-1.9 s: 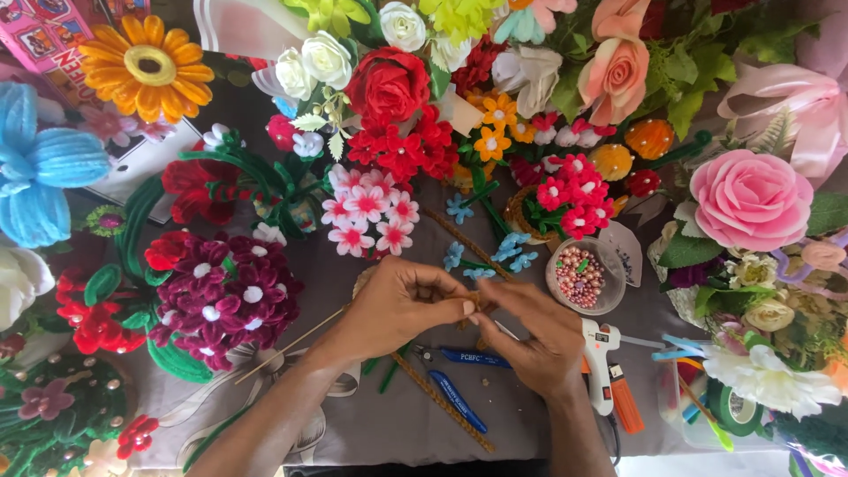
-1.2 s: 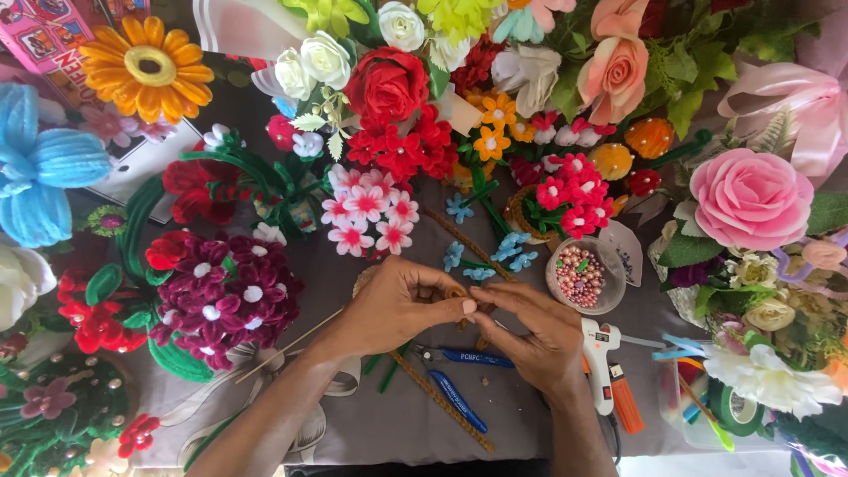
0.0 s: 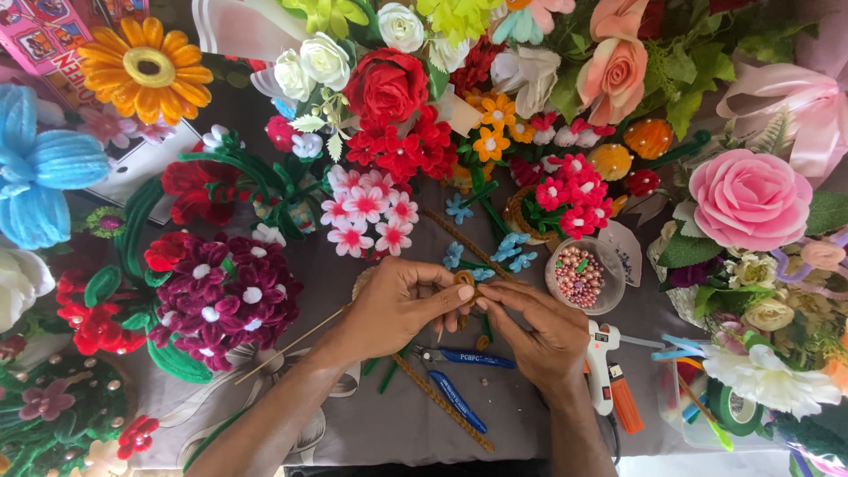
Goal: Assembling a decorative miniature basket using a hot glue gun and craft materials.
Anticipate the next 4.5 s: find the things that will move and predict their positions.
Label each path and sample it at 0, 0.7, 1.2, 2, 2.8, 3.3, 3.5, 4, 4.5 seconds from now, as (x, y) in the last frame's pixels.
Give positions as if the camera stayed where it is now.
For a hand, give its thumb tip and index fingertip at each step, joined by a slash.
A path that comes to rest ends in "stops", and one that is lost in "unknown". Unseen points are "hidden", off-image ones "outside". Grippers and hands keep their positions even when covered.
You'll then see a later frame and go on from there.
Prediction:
small twisted brown pipe cleaner bow: (465, 286) (466, 286) (477, 290) (485, 285) (486, 284) (482, 285) (482, 286) (481, 289) (488, 279)
left hand: (470, 292)/(470, 311) (473, 290)/(473, 311) (475, 306)/(476, 315) (474, 292)/(483, 290) stops
right hand: (481, 306)/(484, 289) (483, 306)/(486, 289) (486, 301)/(490, 280) (494, 299)/(499, 283) (495, 295)/(500, 281) (489, 296)/(493, 283) (487, 298)/(491, 284) (486, 300)/(491, 286) (496, 295)/(505, 278)

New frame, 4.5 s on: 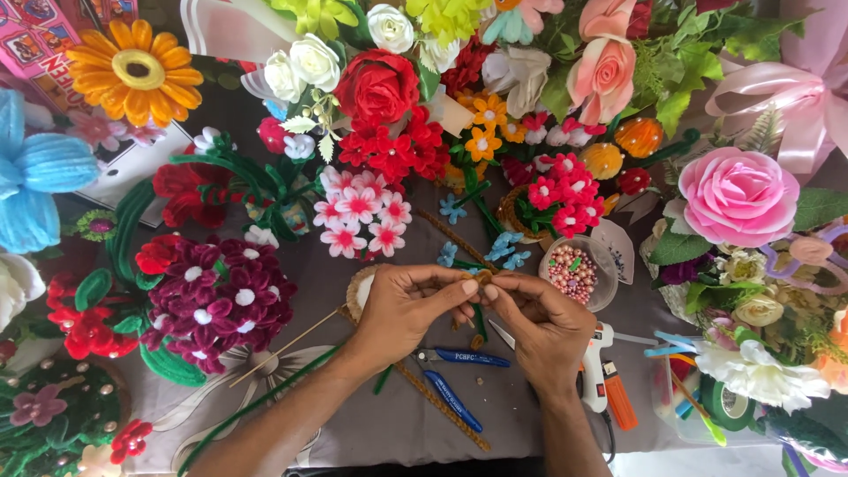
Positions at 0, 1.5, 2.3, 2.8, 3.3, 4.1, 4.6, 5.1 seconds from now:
small twisted brown pipe cleaner bow: (481, 278) (476, 281) (476, 283) (476, 286) (475, 295) (471, 292) (470, 294) (479, 283)
right hand: (490, 294)/(498, 278) (478, 299)/(485, 284) (481, 309)/(490, 288) (476, 302)/(486, 287) (492, 304)/(498, 266) (486, 303)/(485, 288) (483, 305)/(482, 289) (474, 302)/(491, 289)

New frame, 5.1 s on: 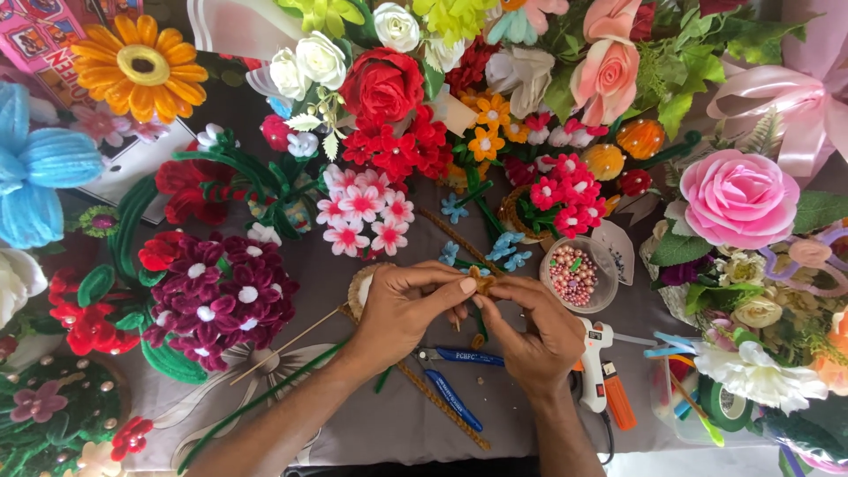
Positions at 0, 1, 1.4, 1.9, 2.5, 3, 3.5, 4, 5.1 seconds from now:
small twisted brown pipe cleaner bow: (481, 282) (477, 278) (476, 278) (482, 283) (484, 285) (484, 284) (484, 286) (479, 289) (450, 321)
left hand: (469, 289)/(478, 288) (470, 285)/(475, 285) (470, 286)/(473, 285) (476, 292)/(484, 277) (469, 290)/(480, 284) (476, 297)/(484, 291) (478, 296)/(482, 289) (473, 293)/(479, 287) (412, 333)/(359, 272)
right hand: (476, 301)/(493, 288) (478, 294)/(488, 282) (479, 294)/(488, 282) (490, 298)/(494, 279) (497, 291)/(491, 280) (498, 291)/(491, 287) (496, 285)/(491, 287) (491, 290)/(486, 293) (574, 382)/(599, 370)

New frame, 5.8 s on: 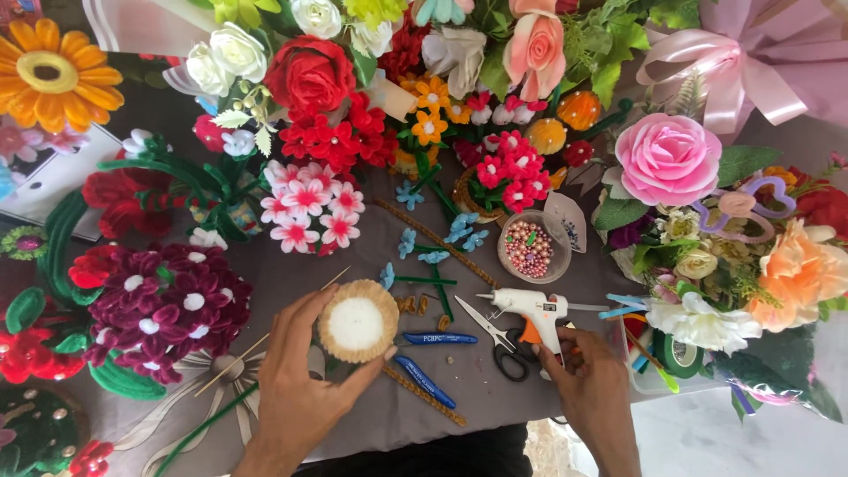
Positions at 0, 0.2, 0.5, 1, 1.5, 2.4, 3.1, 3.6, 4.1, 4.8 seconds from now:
miniature tan basket with white core: (358, 322) (366, 334) (361, 317) (408, 255) (395, 249) (401, 247) stops
white hot glue gun: (534, 314) (532, 318) (537, 337) (553, 318) (471, 318) (465, 306) stops
left hand: (386, 354)/(333, 290) (392, 366)/(342, 297) (375, 347)/(377, 279) (384, 251)/(435, 220) (386, 246)/(412, 218) (388, 241)/(417, 221) stops
right hand: (538, 349)/(553, 337) (530, 356)/(546, 343) (531, 368)/(563, 367) (535, 321)/(522, 285) (506, 326)/(483, 304) (499, 328)/(488, 329) (500, 328)/(490, 327) (495, 327)/(486, 327) (499, 328)/(490, 333) (494, 328)/(487, 335)

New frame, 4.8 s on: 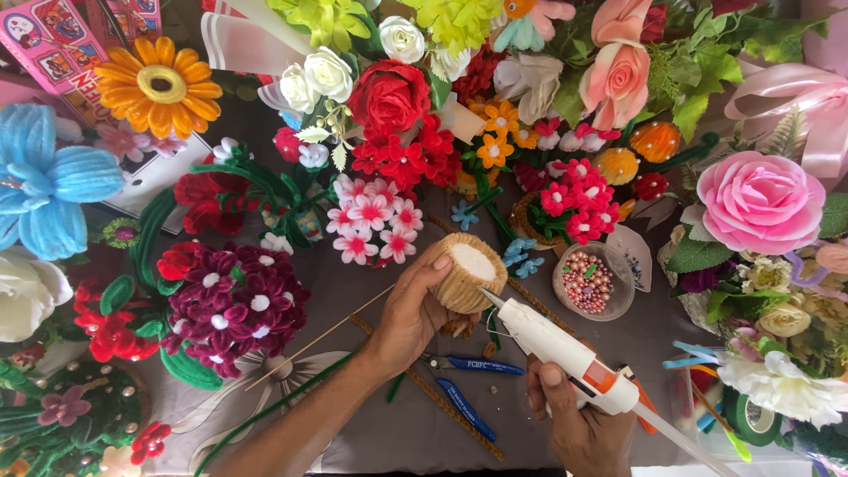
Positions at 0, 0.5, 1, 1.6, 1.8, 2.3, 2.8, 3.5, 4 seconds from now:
left hand: (445, 261)/(474, 244) (445, 261)/(474, 244) (443, 257)/(472, 253) (437, 254)/(474, 260) (437, 254)/(475, 258) (434, 252)/(471, 258) (433, 250)/(470, 257) (429, 247)/(473, 262) (427, 246)/(480, 265)
right hand: (549, 365)/(539, 371) (554, 365)/(546, 366) (555, 368)/(547, 375) (556, 371)/(552, 356) (557, 368)/(551, 361) (557, 367)/(545, 372) (555, 368)/(542, 371) (555, 369)/(546, 374) (555, 367)/(545, 379)

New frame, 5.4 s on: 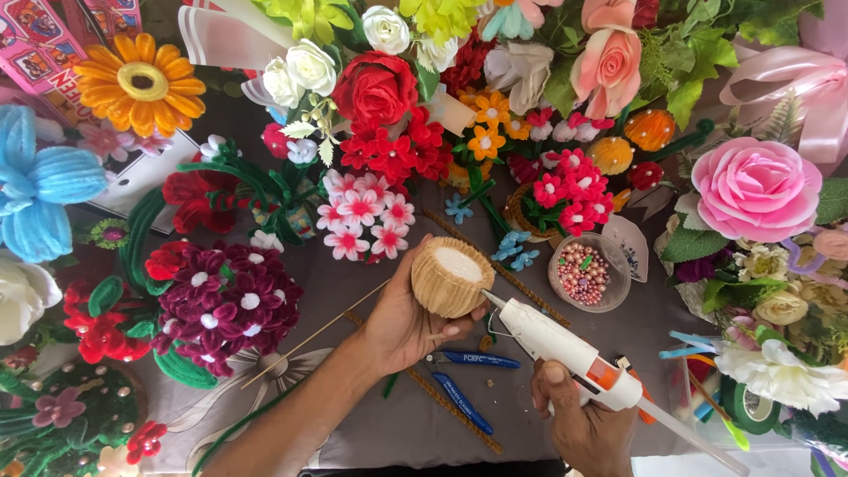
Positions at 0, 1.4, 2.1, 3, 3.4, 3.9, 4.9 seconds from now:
white hot glue gun: (567, 354) (570, 353) (585, 356) stops
left hand: (425, 239)/(483, 265) (425, 249)/(479, 271) (436, 247)/(489, 278) (434, 249)/(476, 267) (438, 248)/(480, 272) (438, 254)/(479, 274) (427, 257)/(484, 275)
right hand: (550, 363)/(545, 388) (550, 360)/(544, 379) (569, 365)/(563, 383) (569, 360)/(552, 377) (566, 358)/(559, 385) (568, 358)/(561, 390) (571, 354)/(558, 381)

